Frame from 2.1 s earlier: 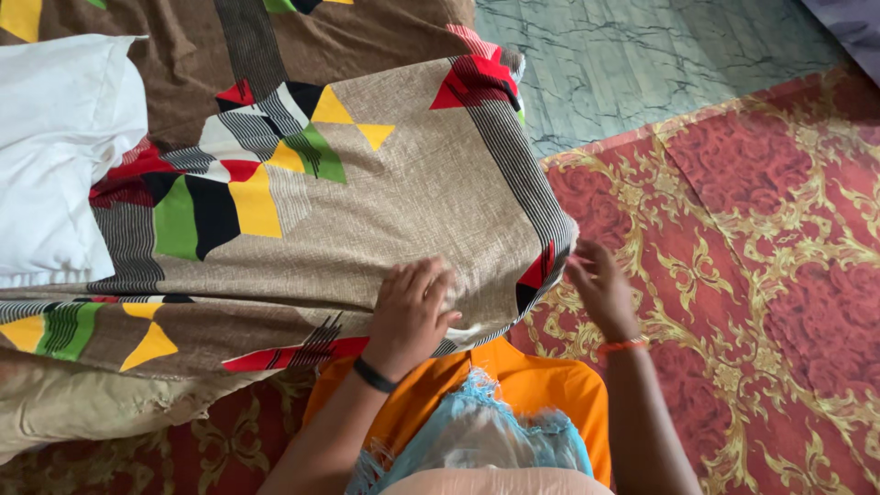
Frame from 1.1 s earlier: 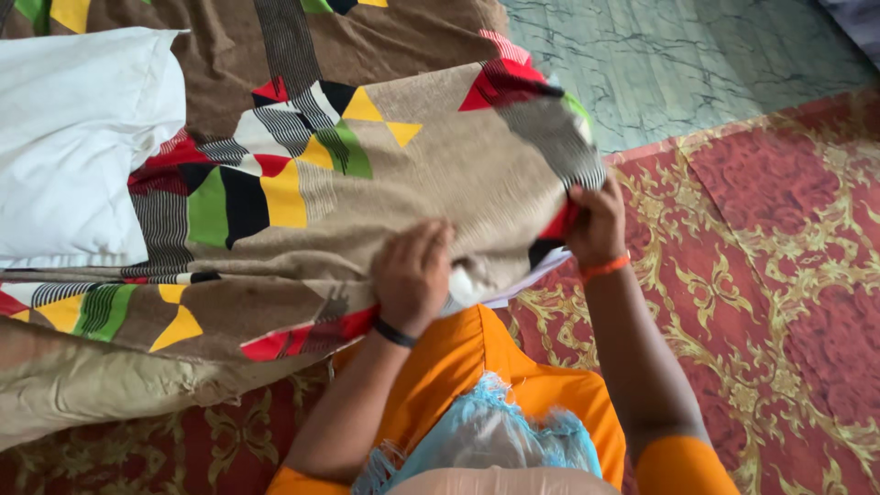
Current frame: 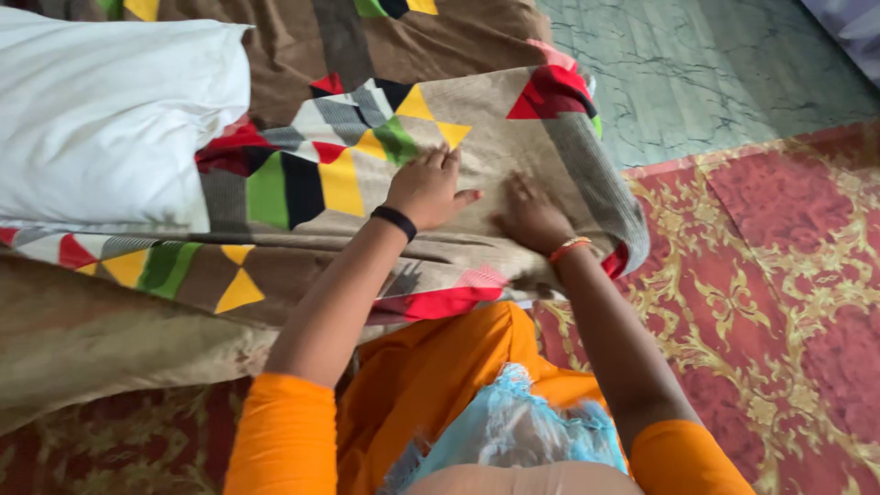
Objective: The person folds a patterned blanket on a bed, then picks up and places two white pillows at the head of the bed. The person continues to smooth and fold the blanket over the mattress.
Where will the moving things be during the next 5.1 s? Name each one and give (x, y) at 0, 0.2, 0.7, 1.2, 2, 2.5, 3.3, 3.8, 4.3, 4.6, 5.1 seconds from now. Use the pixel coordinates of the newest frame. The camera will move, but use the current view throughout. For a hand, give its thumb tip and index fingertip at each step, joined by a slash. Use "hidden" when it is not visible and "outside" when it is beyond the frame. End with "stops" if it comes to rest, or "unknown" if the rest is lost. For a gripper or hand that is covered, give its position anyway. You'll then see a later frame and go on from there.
brown patterned blanket: (406, 165) (404, 145) (408, 137) (402, 133) (401, 132) (422, 135) (424, 129) (388, 122) (392, 118) (378, 109) outside
plain white pillow: (110, 121) (110, 121) (110, 121) (110, 121) (110, 121) (110, 121) (110, 121) (110, 121) (110, 121) (110, 121) (83, 106)
left hand: (479, 202)/(457, 157) (456, 199)/(434, 157) (459, 185)/(441, 147) (450, 180)/(431, 152) (425, 195)/(402, 158) (393, 212)/(381, 175) (271, 225)/(279, 189) (261, 218)/(277, 194) (277, 212)/(288, 195) (260, 211)/(273, 199) (128, 184)/(130, 190)
right hand: (493, 218)/(509, 180) (500, 182)/(522, 145) (498, 180)/(513, 141) (500, 176)/(505, 140) (468, 180)/(469, 149) (382, 219)/(390, 172) (296, 245)/(317, 197) (244, 252)/(267, 214) (233, 270)/(243, 240) (213, 268)/(218, 236) (192, 222)/(177, 155)

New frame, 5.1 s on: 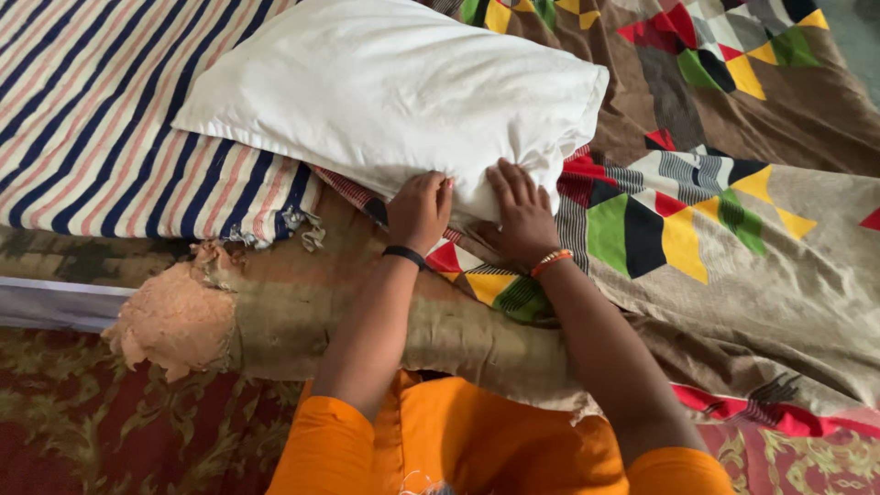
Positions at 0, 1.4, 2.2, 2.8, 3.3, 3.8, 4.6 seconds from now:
plain white pillow: (399, 99) (396, 120) (387, 134) outside hidden hidden hidden
left hand: (449, 181)/(443, 185) (294, 118)/(288, 144) (298, 149)/(277, 166) unknown
right hand: (474, 226)/(494, 166) (503, 221)/(506, 192) (498, 253)/(498, 228) outside unknown

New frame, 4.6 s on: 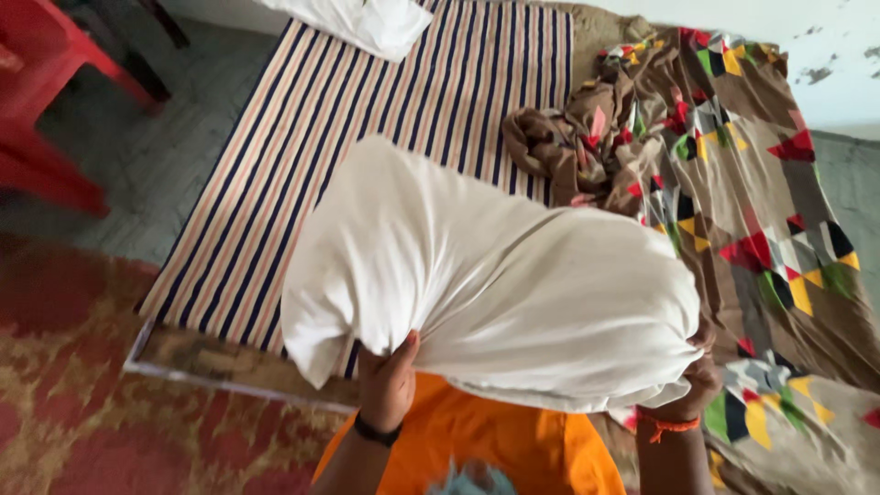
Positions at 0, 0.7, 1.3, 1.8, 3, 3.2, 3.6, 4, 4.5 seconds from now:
plain white pillow: (488, 286) (492, 188) (520, 91) outside outside outside (459, 30) (473, 57) (471, 78)
left hand: (419, 345)/(417, 327) (428, 262)/(407, 240) (402, 117)/(391, 103) outside outside outside (424, 24)/(422, 30) (435, 91)/(429, 94) (446, 99)/(443, 74)
right hand: (698, 347)/(691, 313) (699, 218)/(692, 188) (807, 136)/(781, 93) outside outside outside (529, 48)/(533, 38) (526, 77)/(526, 66) (487, 96)/(504, 79)

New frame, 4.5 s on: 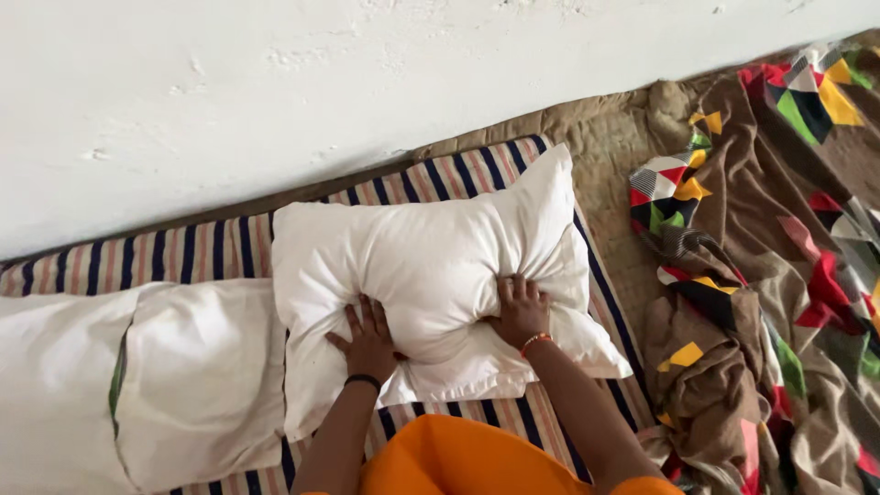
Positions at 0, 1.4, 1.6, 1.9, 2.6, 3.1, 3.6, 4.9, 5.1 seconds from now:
plain white pillow: (433, 289) (433, 314) (434, 302) (437, 273) (547, 378) (543, 385) (570, 370) (686, 476) (700, 480)
left hand: (403, 354)/(376, 299) (398, 354)/(382, 314) (392, 339)/(378, 300) (391, 320)/(386, 320) (483, 468)/(500, 436) (528, 388)/(557, 364) (578, 328)/(594, 323) outside outside
right hand: (480, 320)/(500, 272) (500, 338)/(510, 298) (495, 325)/(510, 286) (510, 314)/(526, 285) outside/(735, 471) (702, 492)/(744, 472) (660, 487)/(713, 489) outside outside

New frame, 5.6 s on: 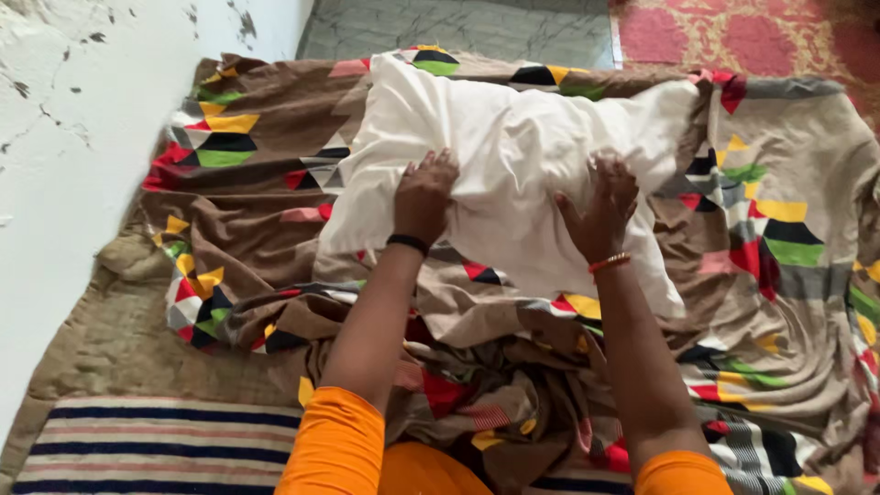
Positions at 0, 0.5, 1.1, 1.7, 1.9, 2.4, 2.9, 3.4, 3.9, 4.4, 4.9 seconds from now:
plain white pillow: (512, 179) (446, 147) stops
left hand: (448, 201)/(455, 168) (428, 284)/(395, 247) (274, 427)/(223, 406) outside outside outside outside outside outside outside outside
right hand: (563, 188)/(606, 150) (468, 289)/(496, 252) (280, 429)/(293, 368) outside outside outside outside outside outside outside outside

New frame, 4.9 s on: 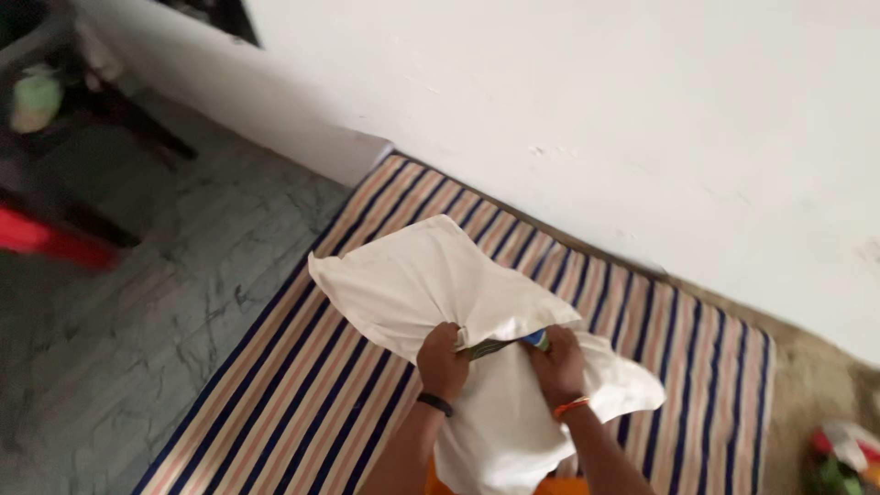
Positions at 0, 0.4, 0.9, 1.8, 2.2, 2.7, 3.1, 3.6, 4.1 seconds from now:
white pillow with open flap: (474, 337) (532, 437) outside outside outside outside outside outside outside
left hand: (463, 345)/(459, 335) (509, 459)/(502, 461) outside outside outside outside outside outside outside
right hand: (528, 343)/(542, 344) outside outside outside outside outside outside outside outside

